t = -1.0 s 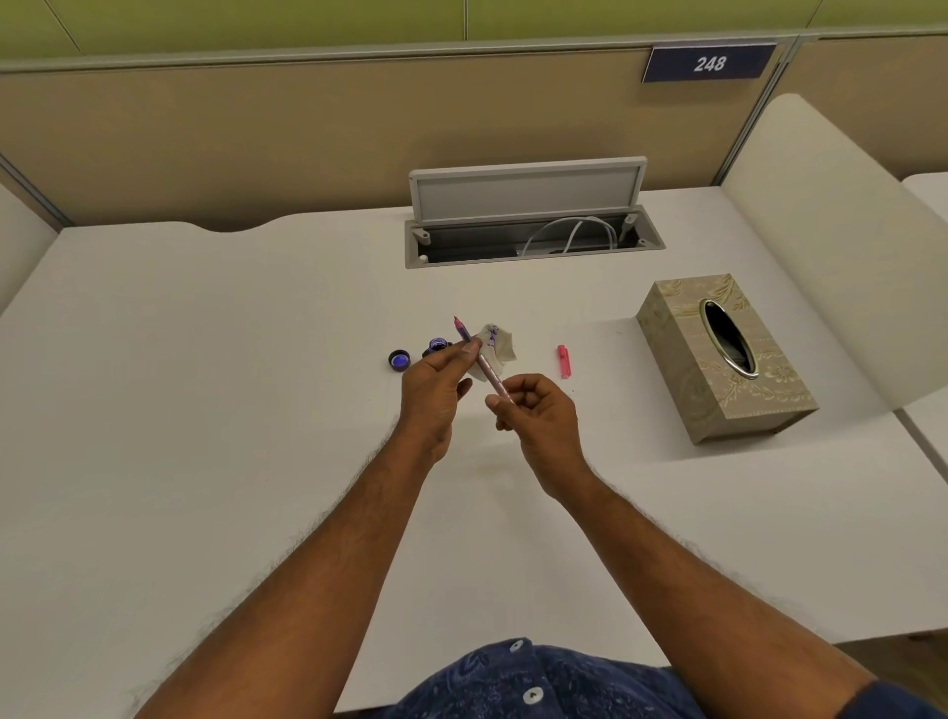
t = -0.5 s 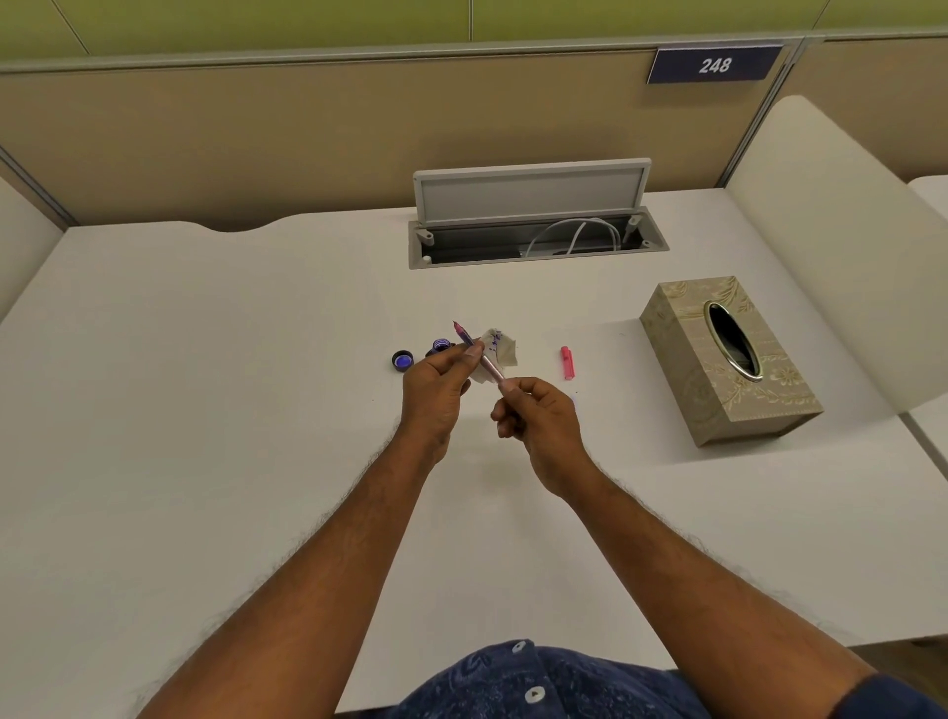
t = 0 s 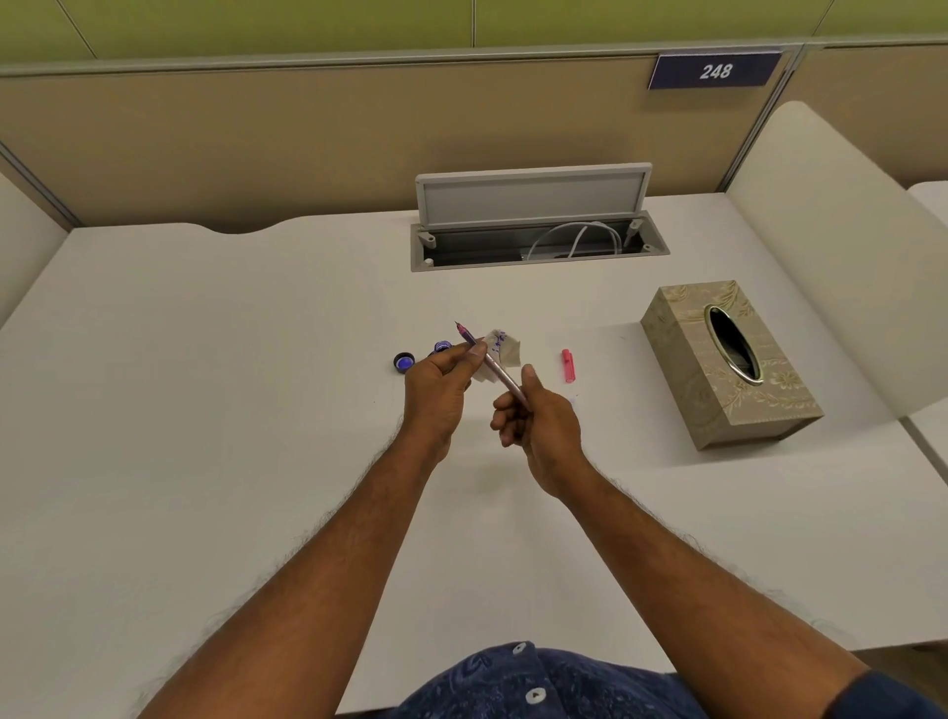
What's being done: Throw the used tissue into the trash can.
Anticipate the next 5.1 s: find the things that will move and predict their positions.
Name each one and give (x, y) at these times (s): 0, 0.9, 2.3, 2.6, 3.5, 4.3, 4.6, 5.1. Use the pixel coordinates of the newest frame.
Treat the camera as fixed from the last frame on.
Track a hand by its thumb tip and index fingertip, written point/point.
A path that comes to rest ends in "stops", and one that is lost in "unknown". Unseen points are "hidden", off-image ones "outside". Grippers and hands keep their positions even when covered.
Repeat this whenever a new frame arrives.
pink fountain pen: (493, 366) (487, 365) (477, 371) (482, 371) (528, 377) stops
ink-stained white tissue: (499, 351) (491, 349) (491, 364) (492, 364) (467, 388) (479, 387) (510, 400) (612, 482)
left hand: (481, 346)/(486, 347) (470, 343)/(474, 345) (473, 360)/(473, 354) (477, 360)/(478, 356) (455, 397)/(446, 381) (468, 392)/(458, 378) (497, 403)/(487, 390) (612, 479)/(631, 477)
right hand: (523, 370)/(493, 402) (516, 379)/(499, 389) (490, 395)/(495, 401) (495, 394)/(500, 398) (531, 391)/(535, 399) (515, 381)/(526, 370) (493, 419)/(511, 382) (623, 487)/(624, 467)

